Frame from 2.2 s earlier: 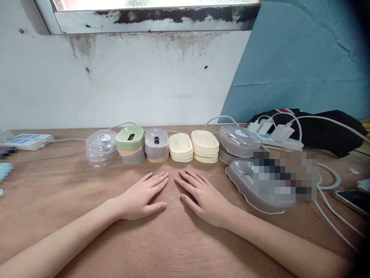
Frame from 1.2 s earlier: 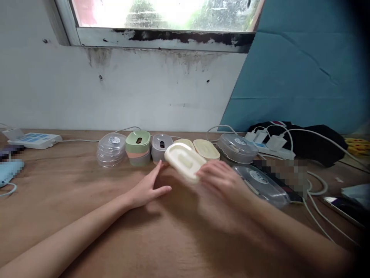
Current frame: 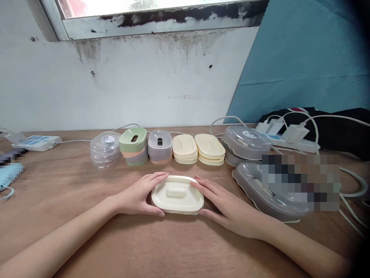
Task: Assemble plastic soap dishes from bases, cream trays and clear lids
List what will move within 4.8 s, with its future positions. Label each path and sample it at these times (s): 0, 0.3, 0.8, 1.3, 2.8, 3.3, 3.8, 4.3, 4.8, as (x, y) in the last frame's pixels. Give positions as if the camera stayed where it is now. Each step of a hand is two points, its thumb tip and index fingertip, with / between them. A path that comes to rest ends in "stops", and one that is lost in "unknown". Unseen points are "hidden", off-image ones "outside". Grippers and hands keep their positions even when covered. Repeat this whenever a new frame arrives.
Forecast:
cream plastic tray: (177, 194) (177, 193) (176, 194) (176, 193) (181, 211) (176, 193) stops
green soap dish base: (133, 139) (133, 139) (135, 138) (142, 120) (177, 190) (176, 193) stops
clear lid with sticker: (105, 142) (105, 142) (105, 142) (105, 142) (105, 142) (105, 142) (105, 142) (108, 143) (111, 121)
right hand: (199, 211)/(189, 183) (200, 212)/(189, 183) (199, 210)/(188, 182) (199, 212)/(189, 180) (199, 208)/(193, 170) (200, 214)/(189, 179) stops

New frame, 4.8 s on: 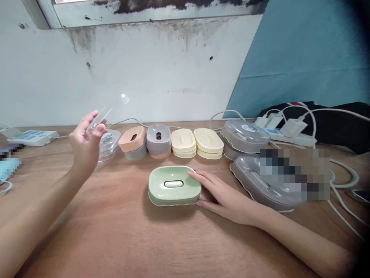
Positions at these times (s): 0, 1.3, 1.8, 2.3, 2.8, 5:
cream plastic tray: (173, 184) (171, 185) (172, 185) (171, 186) (165, 186) hidden
green soap dish base: (174, 185) (172, 188) (173, 188) (172, 189) (168, 189) hidden
clear lid with sticker: (108, 114) (172, 180) (173, 181) (172, 182) (167, 183) hidden
left hand: (103, 124)/(98, 112) (162, 202)/(170, 167) (156, 199)/(173, 173) (155, 199)/(175, 174) (157, 201)/(174, 178) (161, 216)/(171, 171)
right hand: (198, 202)/(187, 172) (197, 202)/(191, 165) (198, 200)/(190, 169) (197, 201)/(189, 172) (195, 200)/(185, 171) unknown

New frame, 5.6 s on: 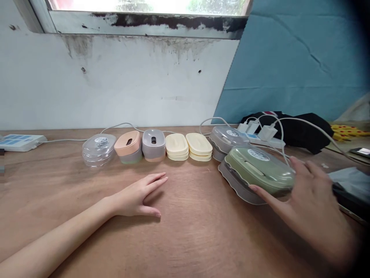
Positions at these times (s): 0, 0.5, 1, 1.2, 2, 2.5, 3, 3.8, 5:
gray soap dish base: (153, 140) (153, 140) (153, 140) (153, 140) (153, 140) (153, 140) (154, 141) (174, 185) (172, 186)
right hand: (253, 183)/(291, 154) (175, 212)/(170, 181) (181, 208)/(169, 185) (180, 208)/(169, 185) (177, 204)/(166, 186) (177, 204)/(165, 190) (177, 204)/(165, 190) (187, 181)/(181, 165) (183, 194)/(180, 165)

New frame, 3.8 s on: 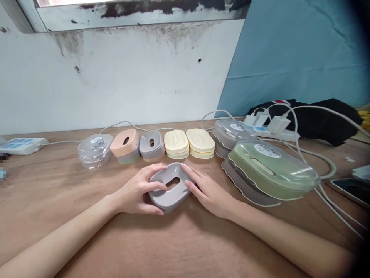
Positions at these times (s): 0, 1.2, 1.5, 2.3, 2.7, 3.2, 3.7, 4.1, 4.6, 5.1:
gray soap dish base: (172, 186) (170, 188) (168, 188) (129, 182) (128, 178) (177, 180) (175, 188) (173, 184) stops
cream plastic tray: (176, 140) (176, 140) (173, 139) (176, 190) (180, 190) (182, 202) (175, 187) (173, 183) stops
clear lid with sticker: (95, 146) (95, 146) (95, 146) (95, 146) (95, 146) (95, 146) (95, 146) (95, 146) (97, 145) (95, 135)
left hand: (161, 209)/(171, 188) (157, 213)/(168, 168) (156, 212)/(168, 170) (117, 201)/(127, 169) (116, 195)/(125, 166) (163, 201)/(172, 166) (158, 211)/(175, 179) (156, 188)/(162, 161) (110, 149)/(99, 142) (106, 138)/(85, 125)
right hand: (186, 182)/(180, 164) (181, 196)/(178, 164) (179, 154)/(174, 151) (205, 204)/(193, 198) (199, 204)/(194, 181) (193, 206)/(196, 157) (194, 207)/(186, 171) (194, 201)/(185, 169) stops

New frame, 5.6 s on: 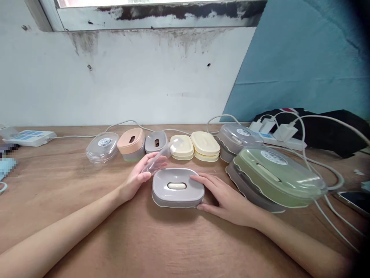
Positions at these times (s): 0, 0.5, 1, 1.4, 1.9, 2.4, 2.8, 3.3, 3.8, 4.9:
gray soap dish base: (177, 188) (178, 189) (177, 191) (177, 193) (183, 193) (204, 185) (222, 181) (223, 185) stops
cream plastic tray: (177, 186) (177, 185) (177, 188) (176, 190) (183, 191) hidden hidden hidden hidden hidden
clear lid with sticker: (162, 154) (175, 178) (177, 184) (177, 187) (184, 187) (206, 178) (222, 173) (224, 178) stops
left hand: (154, 174)/(163, 154) (166, 200)/(171, 161) (164, 209)/(181, 170) (166, 215)/(182, 171) (168, 208)/(175, 167) (170, 194)/(175, 167) (170, 194)/(175, 169) (165, 210)/(169, 180) stops
right hand: (200, 206)/(191, 178) (199, 204)/(198, 163) (198, 205)/(193, 166) (199, 207)/(192, 172) (195, 215)/(186, 184) (203, 199)/(200, 176) (209, 182)/(204, 164) (176, 215)/(169, 188) (177, 214)/(169, 188) (191, 146)/(194, 140)

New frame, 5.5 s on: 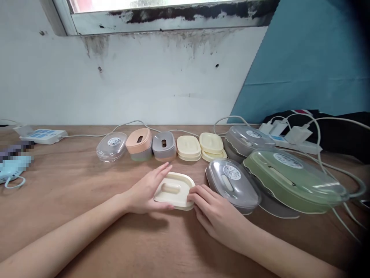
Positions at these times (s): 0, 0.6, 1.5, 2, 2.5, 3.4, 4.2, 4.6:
cream plastic tray: (172, 190) (173, 191) (172, 192) (172, 192) (172, 191) (178, 208) (177, 191) (176, 190)
gray soap dish base: (164, 143) (164, 143) (166, 142) (167, 134) (157, 154) (174, 189) (177, 192) (176, 192)
left hand: (171, 206)/(174, 166) (165, 215)/(176, 176) (175, 151)/(168, 149) (171, 153)/(170, 139) (156, 177)/(160, 164) (160, 214)/(179, 193) (162, 216)/(178, 199) (160, 192)/(168, 172)
right hand: (197, 204)/(188, 207) (195, 210)/(186, 199) (195, 210)/(185, 194) (195, 211)/(187, 190) (192, 212)/(187, 188) (195, 208)/(187, 185) (194, 208)/(191, 200) (194, 210)/(190, 201)

